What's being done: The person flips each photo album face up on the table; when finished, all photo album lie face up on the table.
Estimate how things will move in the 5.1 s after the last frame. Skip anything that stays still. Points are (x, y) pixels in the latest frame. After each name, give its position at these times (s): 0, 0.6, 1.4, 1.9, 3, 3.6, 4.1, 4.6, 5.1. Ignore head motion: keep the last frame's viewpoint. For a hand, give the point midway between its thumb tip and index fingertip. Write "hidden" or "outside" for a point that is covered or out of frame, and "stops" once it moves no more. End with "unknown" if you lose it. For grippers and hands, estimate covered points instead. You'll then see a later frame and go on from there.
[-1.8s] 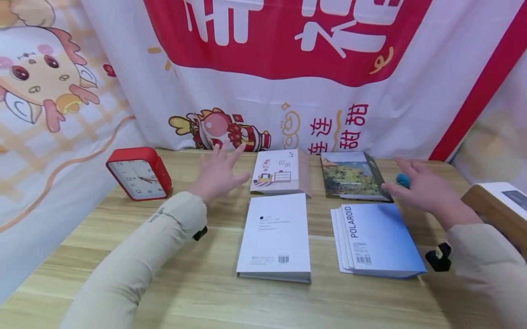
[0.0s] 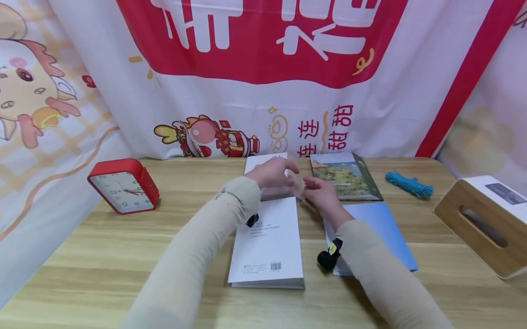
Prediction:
white and pink illustrated photo album: (271, 175) (271, 175) (272, 174) (273, 173) (278, 165) (277, 162) (274, 163) stops
left hand: (291, 178) (290, 187) (292, 192) (291, 190) (282, 163) (270, 162) (266, 165) (271, 167) (275, 167)
right hand: (299, 184) (295, 191) (294, 191) (294, 189) (292, 161) (282, 159) (278, 162) (279, 163) (273, 173)

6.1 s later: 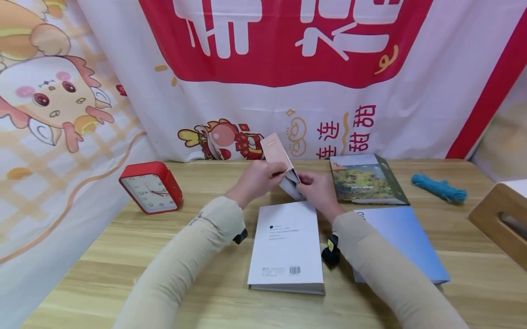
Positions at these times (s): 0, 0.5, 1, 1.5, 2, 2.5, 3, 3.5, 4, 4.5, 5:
left hand: (282, 173) (277, 172) (270, 178) (267, 184) (264, 187) (261, 188) (259, 188) (279, 165) (342, 168) (374, 175) (384, 190)
right hand: (291, 179) (294, 174) (289, 181) (288, 186) (286, 189) (287, 190) (295, 178) (327, 161) (380, 163) (404, 180) (396, 194)

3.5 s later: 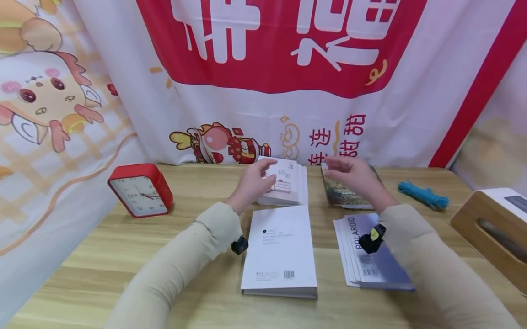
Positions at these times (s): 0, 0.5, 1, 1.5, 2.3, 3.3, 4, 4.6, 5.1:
green landscape painting photo album: (353, 187) (353, 187) (353, 187) (353, 187) (357, 185) (358, 174) (360, 168) stops
left hand: (273, 169) (334, 173) (364, 180) (374, 195) (372, 205) (374, 182) (365, 164) (352, 171) (360, 169)
right hand: (320, 166) (370, 169) (392, 186) (384, 200) (383, 202) (384, 179) (375, 161) (362, 163) (368, 164)

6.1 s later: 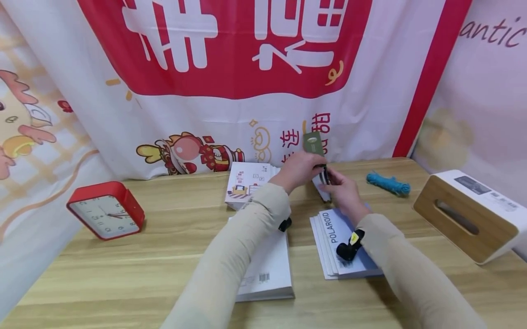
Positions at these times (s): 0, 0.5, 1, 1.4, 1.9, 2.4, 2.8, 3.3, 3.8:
green landscape painting photo album: (319, 167) (315, 167) (320, 166) (335, 171) (337, 177) (337, 178) (337, 179) stops
left hand: (321, 166) (311, 166) (312, 162) (319, 171) (319, 181) (318, 188) (316, 192) stops
right hand: (318, 175) (318, 176) (327, 168) (340, 173) (338, 183) (338, 191) (337, 193) (339, 191) (334, 179)

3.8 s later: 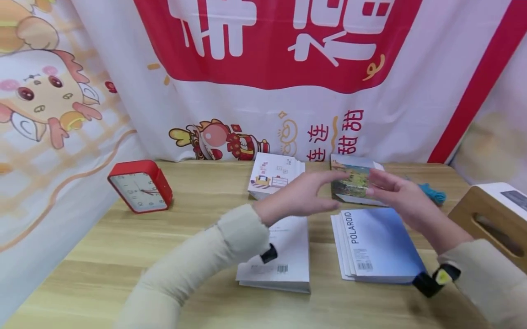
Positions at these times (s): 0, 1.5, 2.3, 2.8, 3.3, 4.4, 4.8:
white photo album with black text: (275, 248) (275, 248) (279, 238) (281, 235) (285, 231) (286, 226) (286, 225)
left hand: (341, 190) (304, 262) (304, 264) (302, 253) (293, 240) (272, 240) (277, 237)
right hand: (362, 180) (303, 262) (309, 257) (306, 249) (305, 242) (291, 238) (288, 231)

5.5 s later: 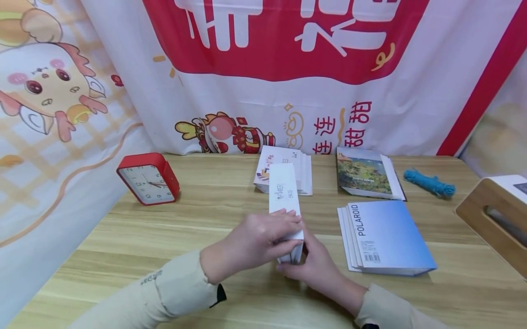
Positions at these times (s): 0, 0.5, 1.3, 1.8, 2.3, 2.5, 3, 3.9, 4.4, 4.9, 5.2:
white photo album with black text: (287, 218) (282, 215) (283, 218) (280, 228) stops
left hand: (297, 235) (295, 231) (258, 227) (245, 245) (245, 247) (245, 248) (244, 249) (340, 226) (392, 227) (419, 244) (424, 259)
right hand: (279, 238) (279, 242) (294, 243) (284, 257) (282, 259) (282, 259) (283, 258) (386, 219) (435, 232) (429, 251) (420, 255)

